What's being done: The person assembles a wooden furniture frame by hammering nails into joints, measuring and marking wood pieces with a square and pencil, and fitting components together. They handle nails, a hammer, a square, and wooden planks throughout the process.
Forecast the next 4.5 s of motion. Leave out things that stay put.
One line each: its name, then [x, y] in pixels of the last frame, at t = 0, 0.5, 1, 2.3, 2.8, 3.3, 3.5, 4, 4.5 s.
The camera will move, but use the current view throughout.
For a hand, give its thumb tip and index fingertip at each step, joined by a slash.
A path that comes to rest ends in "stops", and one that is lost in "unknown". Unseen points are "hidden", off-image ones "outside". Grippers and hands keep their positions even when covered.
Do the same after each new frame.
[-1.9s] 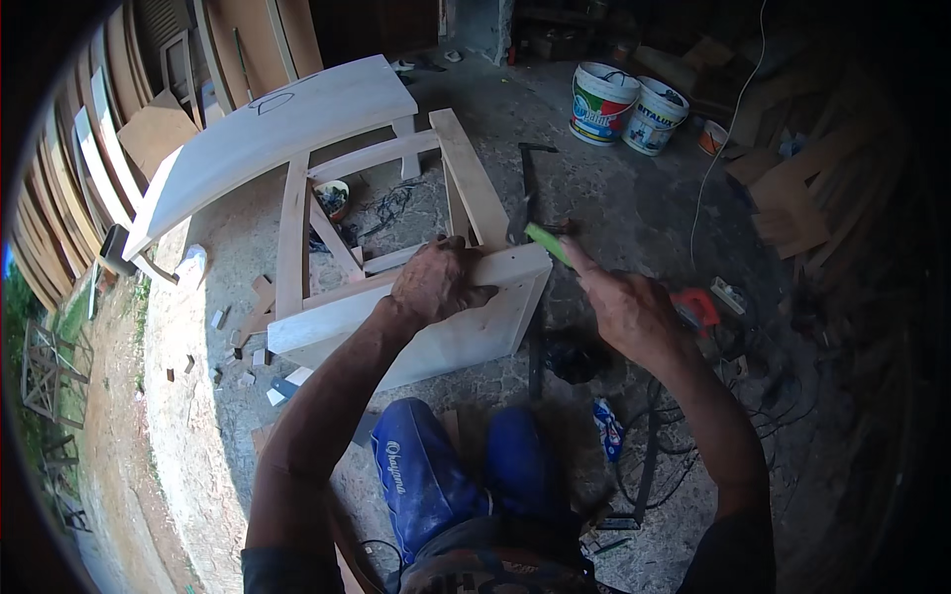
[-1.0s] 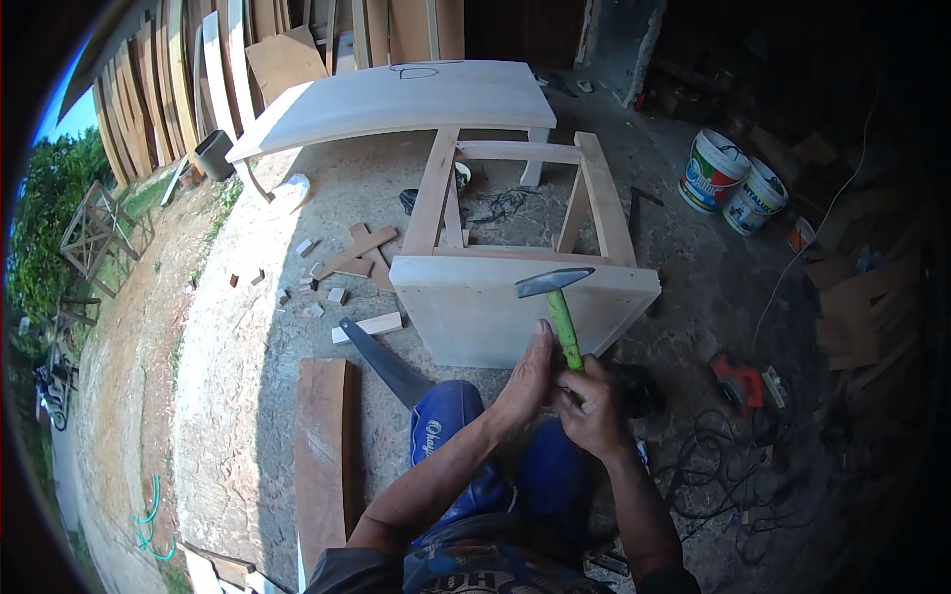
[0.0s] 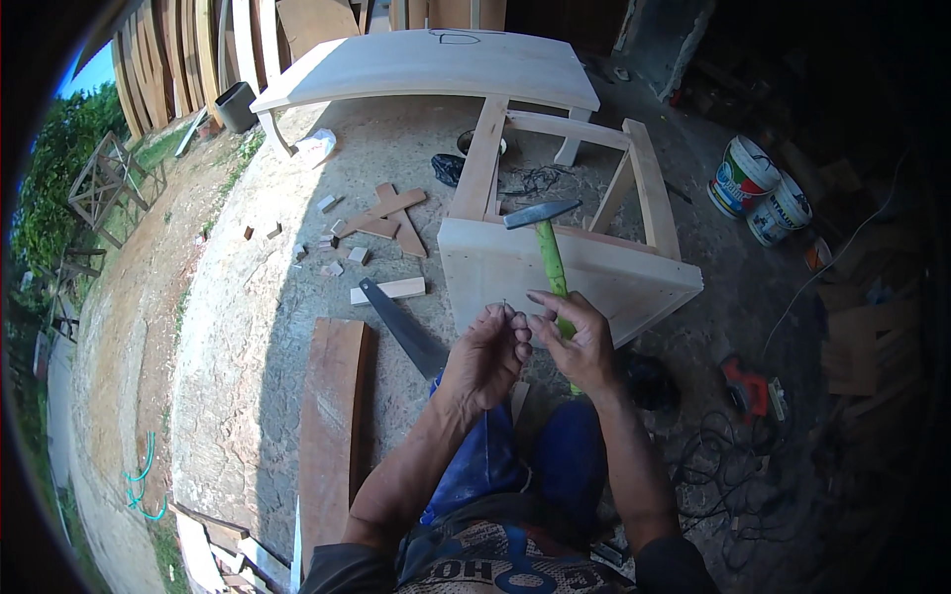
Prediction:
green-handled hammer: [553, 267] [529, 294] [517, 280] [471, 163] [503, 193] [505, 167] [490, 198] [496, 208] [520, 198]
left hand: [496, 311]/[510, 315] [478, 312]/[494, 310] [477, 314]/[495, 300] [463, 228]/[461, 221] [462, 225]/[463, 225] [466, 227]/[464, 226] [464, 227]/[460, 228] [466, 227]/[464, 231] [443, 253]/[446, 216]
right hand: [535, 323]/[536, 305] [501, 358]/[511, 337] [498, 345]/[507, 332] [466, 207]/[480, 208] [540, 231]/[525, 181] [545, 228]/[524, 165] [537, 238]/[514, 186] [545, 242]/[522, 188] [557, 250]/[546, 193]

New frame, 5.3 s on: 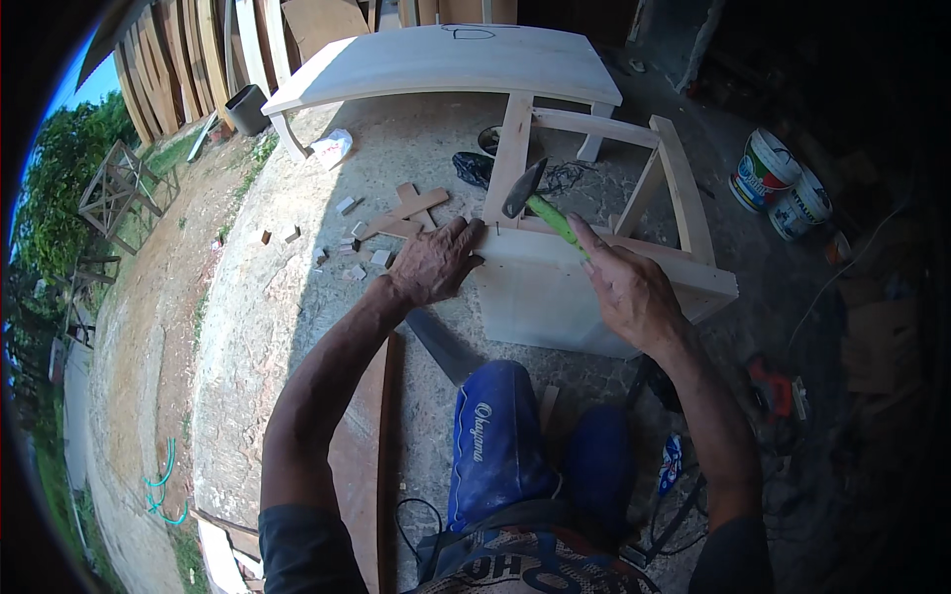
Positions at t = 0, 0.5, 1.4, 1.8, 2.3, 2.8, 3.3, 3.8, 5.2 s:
green-handled hammer: [553, 218] [532, 297] [526, 277] [545, 213] [593, 106] [531, 231] [543, 163] [581, 242] [689, 273]
left hand: [474, 266]/[476, 228] [476, 265]/[482, 224] [483, 257]/[482, 220] [474, 226]/[475, 252] [472, 226]/[477, 258] [479, 224]/[482, 254] [471, 229]/[476, 259] [426, 296]/[478, 274] [617, 267]/[615, 268]
right hand: [593, 271]/[573, 217] [580, 301]/[537, 299] [586, 310]/[548, 279] [586, 261]/[572, 201] [595, 206]/[589, 132] [582, 250]/[569, 191] [587, 227]/[568, 160] [590, 316]/[572, 284] [665, 330]/[669, 311]

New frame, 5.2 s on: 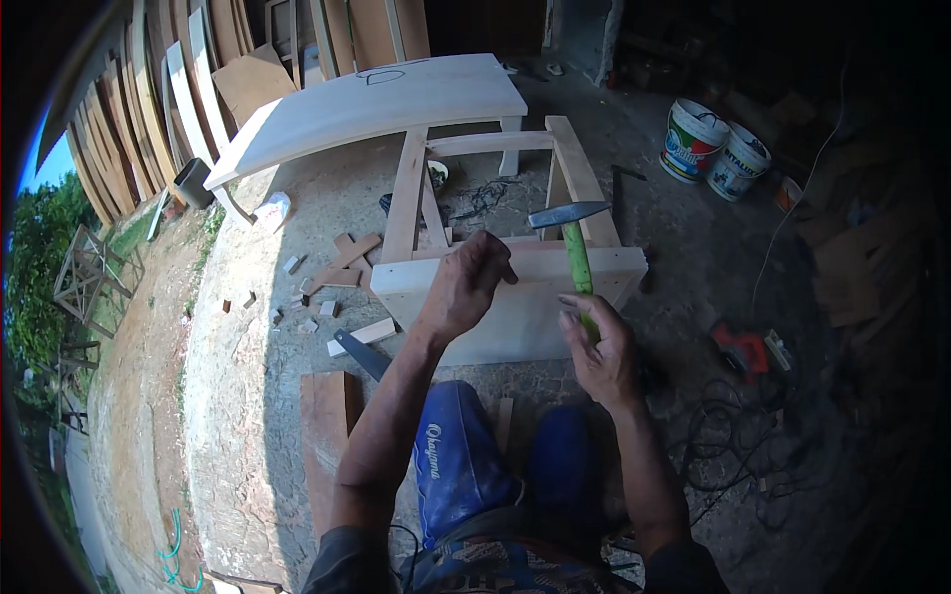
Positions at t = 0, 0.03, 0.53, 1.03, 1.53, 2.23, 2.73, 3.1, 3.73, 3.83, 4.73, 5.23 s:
green-handled hammer: [578, 261] [584, 262] [589, 261] [555, 246] [570, 218] [558, 246] [575, 172] [601, 168] [566, 259] [595, 319] hidden hidden
left hand: [511, 274]/[510, 275] [508, 264]/[507, 264] [512, 257]/[514, 254] [511, 260]/[516, 256] [512, 260]/[516, 255] [497, 239]/[473, 256] [493, 239]/[467, 257] [495, 237]/[468, 256] [492, 229]/[472, 241] [496, 247]/[491, 250] [603, 382]/[601, 385] [371, 428]/[368, 423]
right hand: [564, 322]/[566, 303] [570, 322]/[570, 302] [604, 303]/[601, 260] [604, 292]/[583, 239] [606, 285]/[588, 229] [608, 278]/[593, 225] [621, 248]/[629, 181] [617, 255]/[621, 193] [592, 320]/[591, 265] [597, 365]/[608, 321] [546, 491]/[553, 484] [600, 465]/[606, 459]

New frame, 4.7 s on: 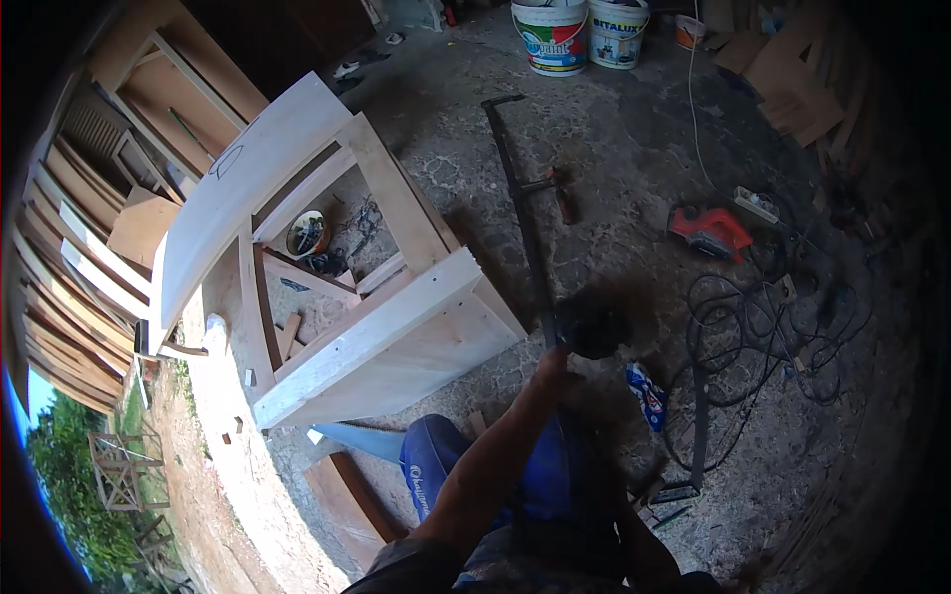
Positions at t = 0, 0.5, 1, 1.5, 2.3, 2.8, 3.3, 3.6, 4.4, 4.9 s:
green-handled hammer: hidden hidden [504, 441] [319, 385] [335, 351] [335, 351] [335, 351] [335, 351] [318, 367] [270, 442]
long nail used as a punch: hidden hidden hidden hidden hidden hidden [321, 274] [314, 429] [349, 468] [293, 415]
left hand: [567, 351]/[570, 351] [374, 484]/[372, 479] [337, 473]/[324, 477] [337, 473]/[325, 479] [343, 479]/[330, 486] [340, 476]/[332, 489] [343, 477]/[330, 484] [340, 475]/[322, 483] [345, 477]/[343, 478] [292, 433]/[291, 420]
right hand: [566, 468]/[573, 457] [606, 429]/[613, 416] [502, 457]/[512, 444] [316, 387]/[327, 381] [370, 241]/[383, 234] [385, 237]/[401, 234] [311, 307]/[319, 290] [312, 435]/[314, 431] [331, 395]/[340, 389] [300, 463]/[293, 445]

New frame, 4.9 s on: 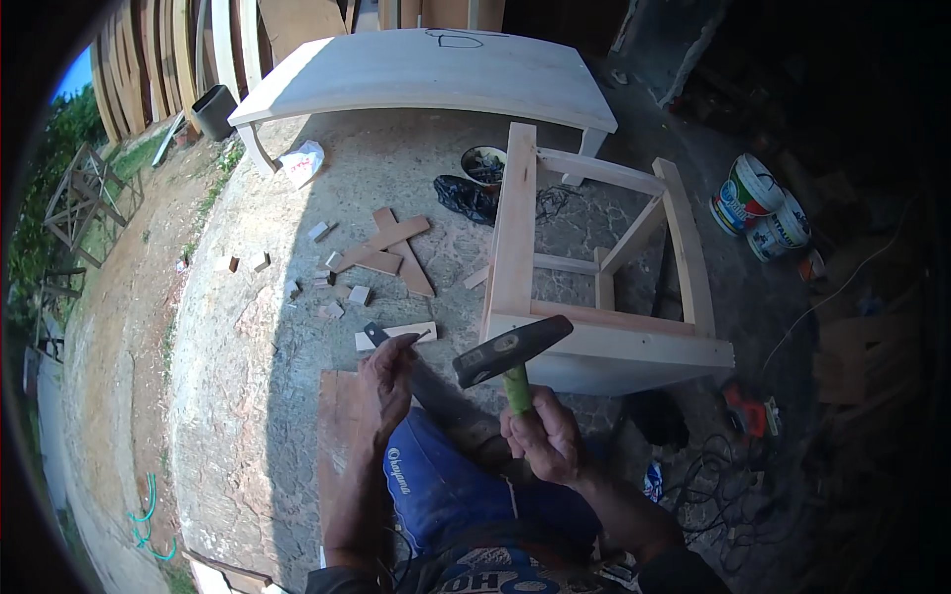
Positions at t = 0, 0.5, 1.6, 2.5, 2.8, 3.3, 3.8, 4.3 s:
green-handled hammer: [517, 386] [639, 370] [573, 335] [552, 350] [626, 329] [721, 374] [712, 363] [801, 399]
long nail used as a punch: [418, 337] [479, 324] [500, 323] [500, 325] [494, 318] [623, 333] stops
left hand: [407, 357]/[413, 342] [465, 331]/[466, 328] [484, 333]/[485, 329] [487, 335]/[489, 332] [473, 314]/[474, 310] [609, 336]/[613, 332] stops
right hand: [515, 422]/[503, 395] [632, 398]/[617, 385] [597, 380]/[594, 323] [611, 378]/[613, 323] [629, 374]/[644, 313] [700, 408]/[717, 363] [690, 404]/[707, 357] [716, 406]/[749, 363]

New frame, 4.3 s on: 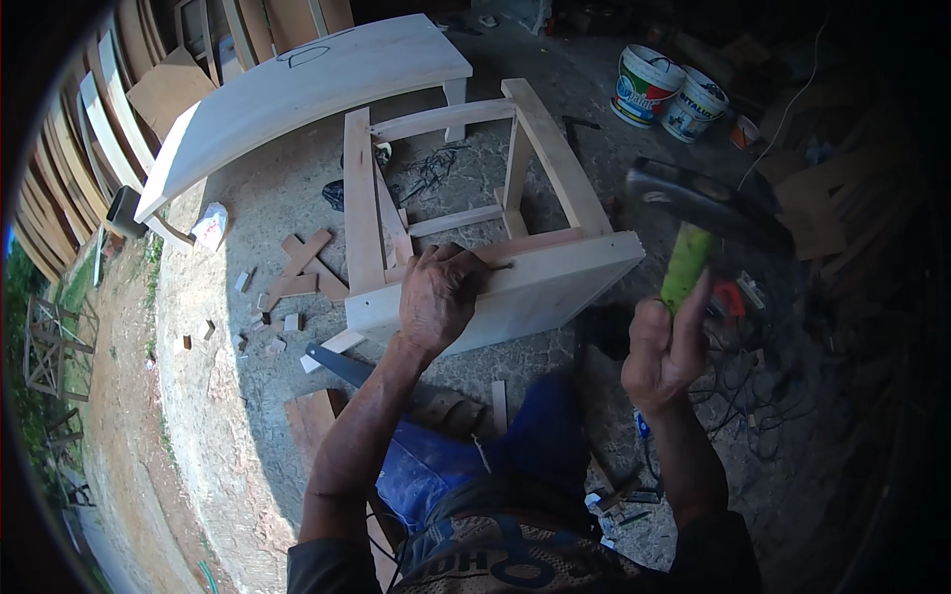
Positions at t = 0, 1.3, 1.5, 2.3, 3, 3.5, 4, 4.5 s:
green-handled hammer: [687, 264] [666, 252] [656, 250] [676, 339] [558, 477] [568, 481] stops
wooden furniture frame: [475, 235] [475, 235] [475, 235] [475, 235] [475, 235] [475, 235] [453, 227] [432, 240]
long nail used as a punch: [498, 267] [592, 243] [589, 243] [613, 177] hidden hidden hidden hidden
left hand: [476, 278]/[482, 275] [571, 248]/[575, 247] [571, 249]/[577, 247] [604, 199]/[602, 197] [578, 385]/[577, 393] [568, 312]/[579, 268] [568, 182]/[546, 203] [547, 185]/[534, 190]
right hand: [609, 307]/[619, 245] [660, 301]/[666, 254] [662, 305]/[663, 252] [643, 358]/[658, 340] [551, 488]/[560, 479] [593, 412]/[592, 408] [518, 358]/[507, 361] [525, 351]/[504, 353]

